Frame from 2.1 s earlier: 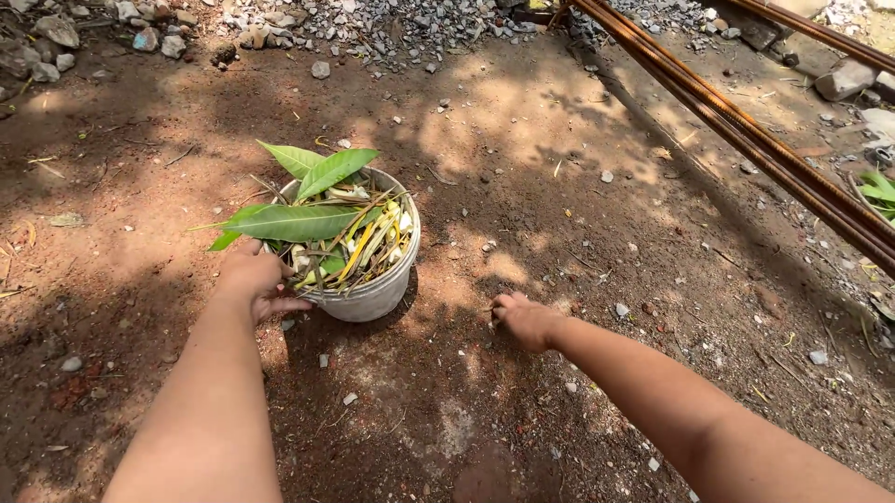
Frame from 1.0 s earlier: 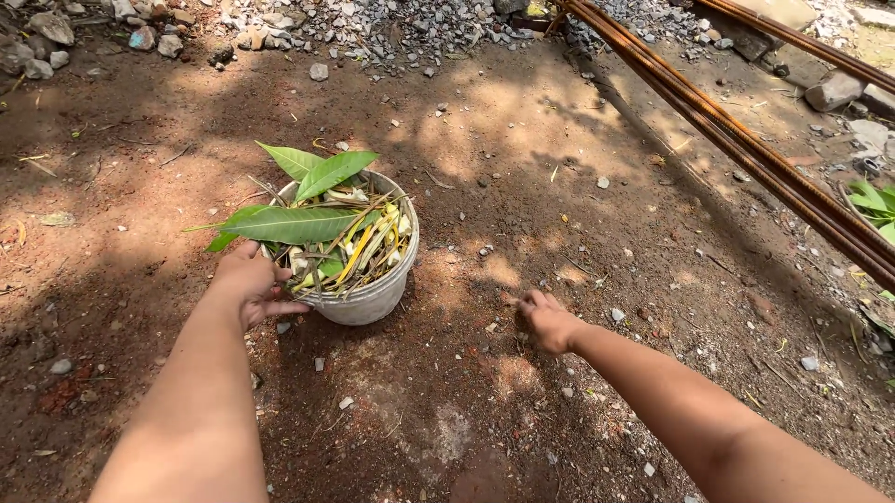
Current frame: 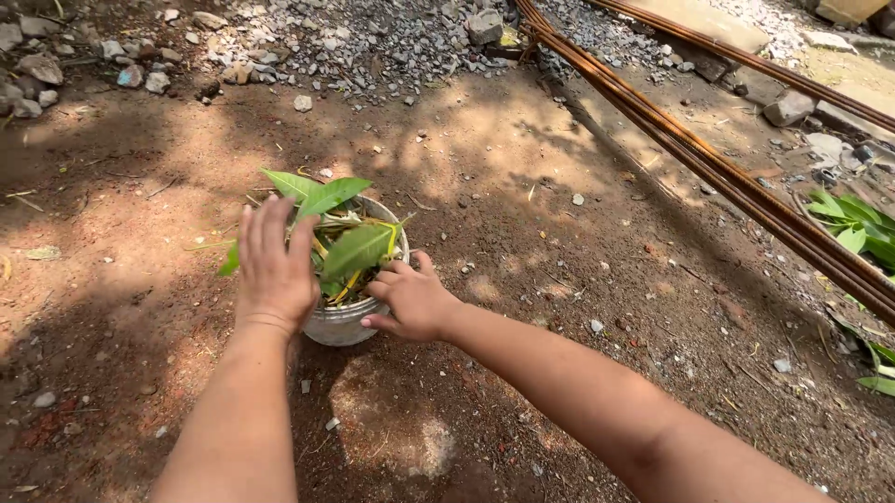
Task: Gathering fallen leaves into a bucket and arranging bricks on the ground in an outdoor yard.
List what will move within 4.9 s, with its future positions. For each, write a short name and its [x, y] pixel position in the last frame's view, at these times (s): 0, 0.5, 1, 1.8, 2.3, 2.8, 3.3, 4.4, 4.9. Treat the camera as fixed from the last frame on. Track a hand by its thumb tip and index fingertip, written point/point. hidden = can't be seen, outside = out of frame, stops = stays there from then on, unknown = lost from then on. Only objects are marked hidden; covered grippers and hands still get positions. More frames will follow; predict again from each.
white plastic bucket of leaves: [343, 277] [331, 278] [331, 278] [386, 204] [125, 241] outside outside [43, 182] outside
large green mango leaf: [355, 251] [355, 258] outside stops
left hand: [298, 268]/[318, 218] [354, 285]/[348, 255] [334, 269]/[327, 234] [152, 231]/[130, 234] [64, 254]/[84, 257] outside outside outside outside
right hand: [364, 326]/[374, 297] [372, 300]/[364, 272] [386, 267]/[426, 252] [453, 185]/[450, 200] [250, 217]/[254, 231] [0, 242]/[24, 265] [47, 125]/[70, 149] [100, 165]/[104, 178] outside

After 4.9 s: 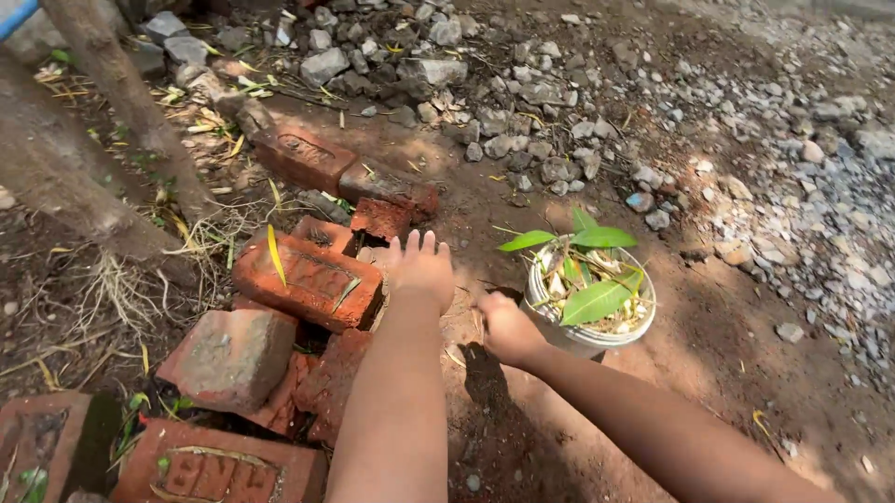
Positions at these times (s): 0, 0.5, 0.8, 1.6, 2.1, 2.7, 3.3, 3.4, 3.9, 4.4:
white plastic bucket of leaves: [587, 299] [587, 299] [587, 299] [587, 299] [587, 299] [587, 299] [587, 299] [587, 299] [587, 299] [551, 293]
left hand: [440, 266]/[441, 241] [325, 283]/[297, 247] [332, 303]/[307, 278] [325, 299]/[304, 276] [323, 290]/[306, 265] [320, 288]/[301, 264] [386, 294]/[366, 267] [389, 299]/[370, 271] [358, 308]/[341, 277] [368, 295]/[349, 264]
right hand: [490, 325]/[475, 303] [470, 348]/[472, 320] [472, 346]/[476, 335] [478, 321]/[477, 299] [455, 317]/[447, 306] [457, 305]/[454, 302] [562, 280]/[556, 280] [569, 292]/[556, 290] [615, 283]/[646, 260] [603, 271]/[613, 260]

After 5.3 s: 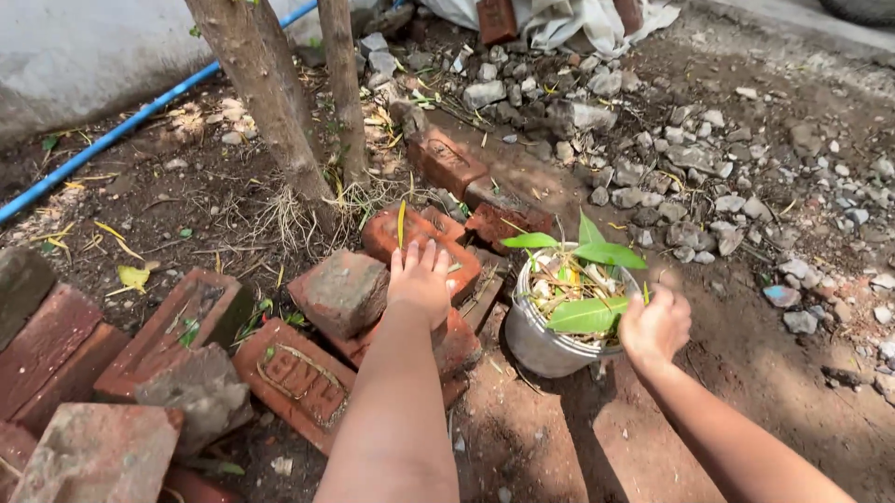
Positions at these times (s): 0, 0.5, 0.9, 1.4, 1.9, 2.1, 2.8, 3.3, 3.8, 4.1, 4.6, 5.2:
left hand: [450, 283]/[442, 252] [456, 287]/[446, 255] [445, 300]/[439, 267] [463, 301]/[456, 260] [472, 300]/[463, 257] [485, 300]/[475, 257] [489, 312]/[483, 273] [510, 327]/[506, 282] [496, 318]/[488, 275] [493, 317]/[484, 275] [474, 316]/[468, 276] [481, 305]/[471, 262]
right hand: [636, 298]/[657, 287] [525, 292]/[532, 262] [502, 323]/[510, 283] [484, 308]/[487, 263] [555, 268]/[594, 233] [567, 272]/[597, 244] [578, 276]/[602, 253] [638, 290]/[662, 270] [601, 285]/[623, 267] [579, 284]/[603, 262] [556, 284]/[572, 265] [502, 275]/[506, 244]

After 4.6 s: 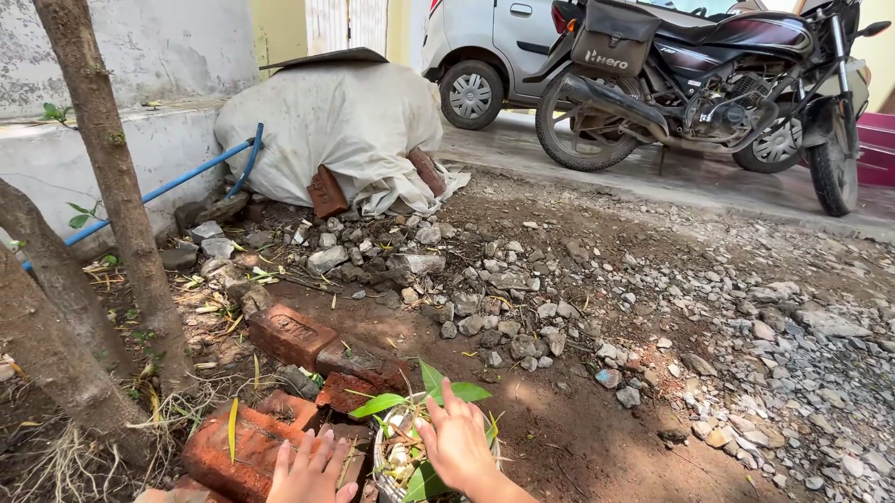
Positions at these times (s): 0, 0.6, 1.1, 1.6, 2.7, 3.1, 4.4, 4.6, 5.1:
narrow yellow leaf: [232, 430] [232, 430] [232, 430] [232, 430] [253, 422] hidden hidden hidden hidden
left hand: [353, 484]/[340, 440] [352, 470]/[336, 426] [292, 465]/[270, 438] [320, 446]/[275, 447] [288, 445]/[262, 472] [359, 402]/[370, 418] outside outside outside
right hand: [418, 422]/[430, 399] [368, 431]/[366, 397] [308, 455]/[303, 426] [361, 481]/[331, 453] [352, 450]/[334, 414] [399, 377]/[410, 380] [478, 437]/[493, 445] [472, 437]/[482, 444] [472, 440]/[471, 448]

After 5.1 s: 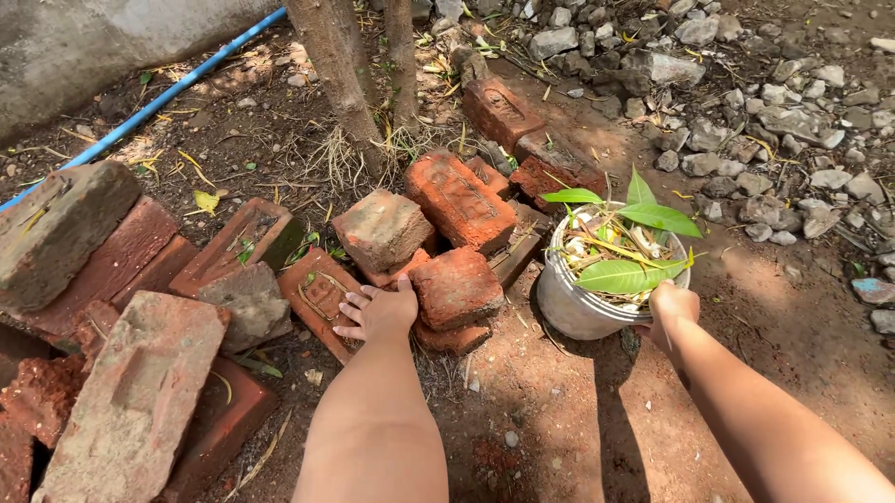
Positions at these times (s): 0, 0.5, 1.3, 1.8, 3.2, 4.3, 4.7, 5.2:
white plastic bucket of leaves: [611, 271] [611, 270] [614, 275] [640, 280] stops
large green mango leaf: [624, 277] [624, 277] [624, 277] [637, 277] [661, 274] stops
left hand: [400, 278]/[361, 286] [365, 282]/[359, 296] [599, 281]/[589, 239] [611, 306]/[601, 264] [537, 245]/[527, 201] [533, 247]/[525, 205] [529, 246]/[523, 203] [533, 243]/[534, 201]
right hand: [665, 281]/[658, 289] [669, 283]/[657, 286] [689, 270]/[709, 278] [643, 291]/[643, 276] [578, 356]/[578, 341] [550, 354]/[548, 343] [553, 338]/[552, 318] [634, 267]/[644, 240]

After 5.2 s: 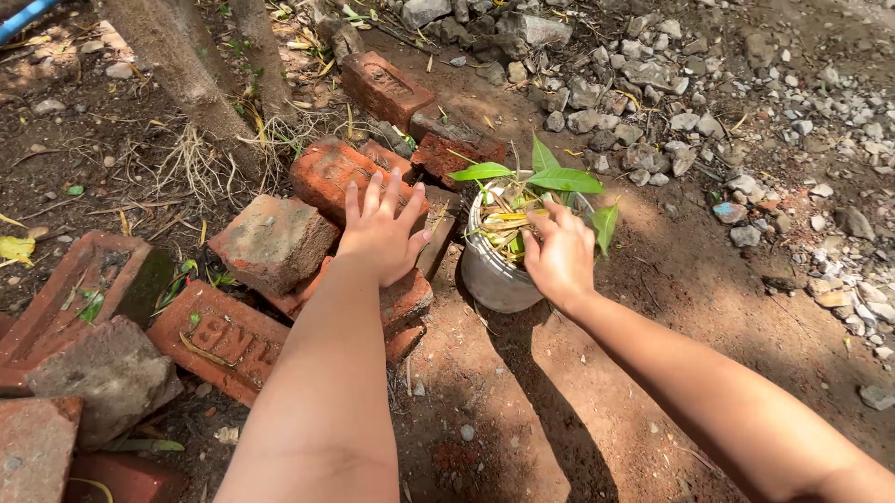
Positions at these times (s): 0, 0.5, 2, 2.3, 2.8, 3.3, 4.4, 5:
large green mango leaf: [606, 226] [606, 226] [606, 226] [644, 297] [692, 218] [562, 212] [548, 214] [552, 214]
left hand: [427, 231]/[418, 186] [429, 239]/[422, 194] [570, 262]/[568, 236] [570, 268]/[569, 243] [479, 187]/[446, 155] [500, 195]/[473, 162] [529, 245]/[524, 227] [510, 231]/[523, 194]
right hand: [529, 238]/[534, 209] [503, 367]/[485, 335] [630, 361]/[607, 334] [615, 363]/[600, 339] [651, 285]/[667, 268] [583, 263]/[565, 253] [546, 234]/[568, 204] [540, 258]/[554, 231]

